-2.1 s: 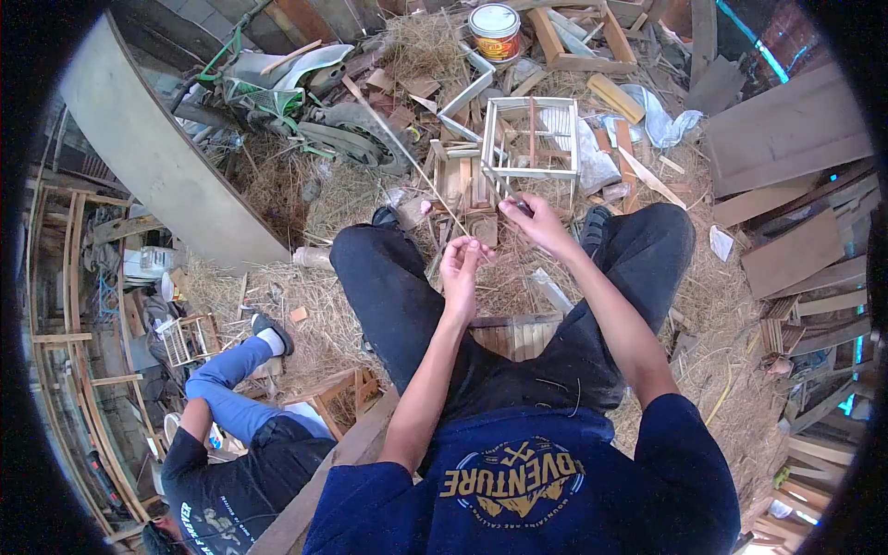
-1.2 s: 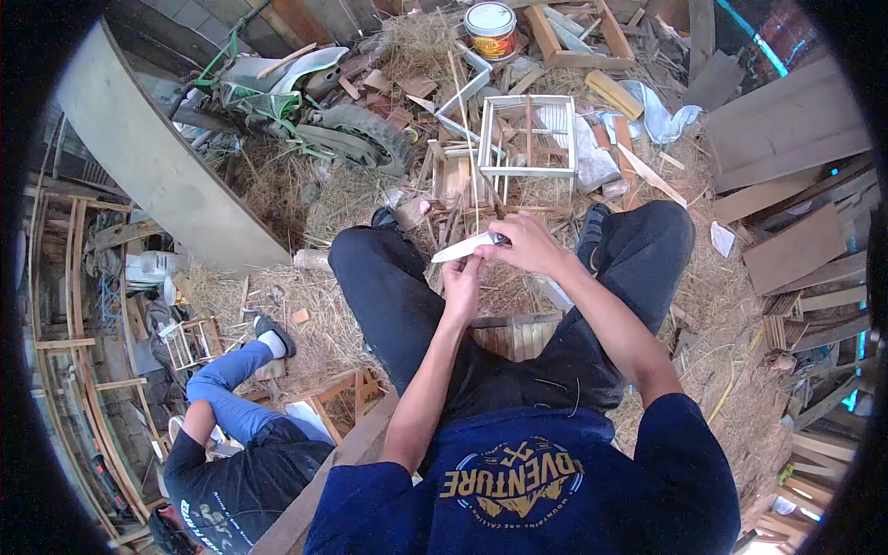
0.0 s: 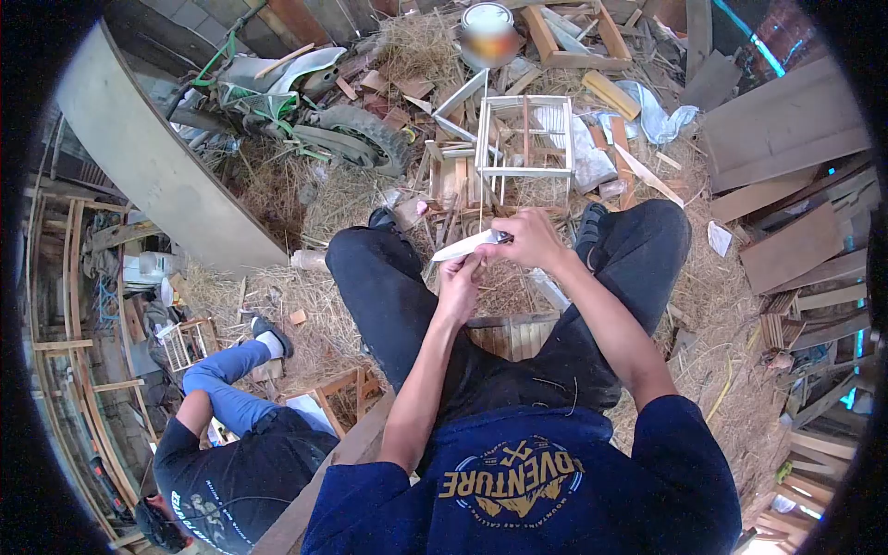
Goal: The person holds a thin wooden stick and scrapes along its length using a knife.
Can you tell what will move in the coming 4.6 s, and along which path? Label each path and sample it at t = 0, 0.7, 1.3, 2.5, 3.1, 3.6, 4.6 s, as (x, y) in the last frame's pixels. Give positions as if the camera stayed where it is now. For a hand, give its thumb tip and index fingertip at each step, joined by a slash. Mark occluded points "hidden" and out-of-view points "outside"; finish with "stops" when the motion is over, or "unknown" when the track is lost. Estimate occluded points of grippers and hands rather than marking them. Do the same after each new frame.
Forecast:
thin wooden stick: (481, 161) (484, 157) (471, 159) (498, 149) (486, 162) (477, 163) (487, 162)
knife with dark handle: (481, 240) (499, 217) (490, 224) (489, 238) (513, 197) (488, 226) (484, 242)
left hand: (480, 252)/(484, 247) (472, 247)/(480, 238) (477, 249)/(479, 241) (478, 253)/(485, 251) (478, 257)/(485, 240) (475, 249)/(481, 233) (475, 252)/(478, 229)
right hand: (479, 253)/(507, 239) (495, 232)/(519, 216) (488, 238)/(516, 228) (489, 253)/(517, 233) (506, 207)/(538, 205) (486, 240)/(510, 228) (483, 255)/(514, 237)

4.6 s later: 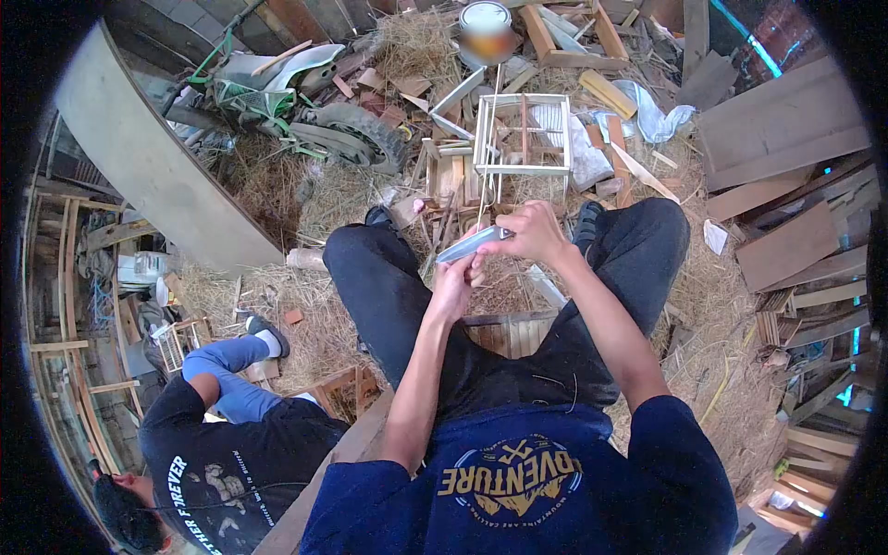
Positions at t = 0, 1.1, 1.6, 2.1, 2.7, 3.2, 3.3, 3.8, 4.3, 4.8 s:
thin wooden stick: (487, 160) (485, 160) (484, 161) (495, 153) (490, 167) (465, 203) (460, 204) (479, 215) (490, 224) (468, 249)
knife with dark handle: (484, 239) (493, 215) (477, 247) (480, 244) (510, 199) (490, 223) (487, 225) (485, 229) (514, 191) (481, 223)
left hand: (475, 250)/(478, 226) (481, 252)/(486, 237) (477, 254)/(481, 247) (481, 255)/(483, 257) (479, 258)/(485, 244) (469, 242)/(479, 239) (468, 243)/(477, 242) (478, 246)/(487, 249) (483, 257)/(496, 244) (466, 238)/(475, 234)
right hand: (483, 252)/(514, 234) (491, 228)/(518, 221) (476, 262)/(487, 243) (479, 257)/(506, 239) (503, 211)/(528, 200) (489, 236)/(512, 222) (486, 240)/(508, 223) (485, 243)/(515, 227) (508, 203)/(535, 199) (479, 236)/(503, 227)

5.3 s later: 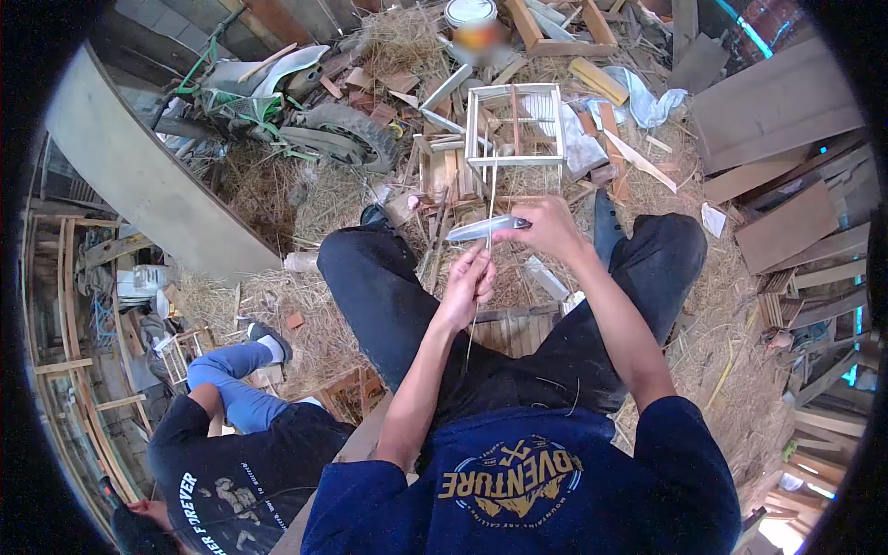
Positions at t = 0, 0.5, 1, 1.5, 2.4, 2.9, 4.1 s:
thin wooden stick: (488, 253) (484, 259) (474, 249) (482, 245) (492, 260) (482, 259) (468, 258)
knife with dark handle: (498, 225) (505, 215) (521, 180) (487, 229) (515, 184) (479, 234) (531, 169)
left hand: (486, 253)/(492, 237) (484, 252)/(491, 234) (473, 247)/(480, 236) (481, 244)/(482, 234) (486, 260)/(494, 250) (480, 249)/(485, 242) (467, 246)/(469, 225)
right hand: (498, 238)/(521, 225) (505, 223)/(527, 208) (518, 191)/(537, 190) (487, 241)/(507, 230) (510, 194)/(530, 196) (479, 247)/(499, 237) (527, 178)/(544, 184)

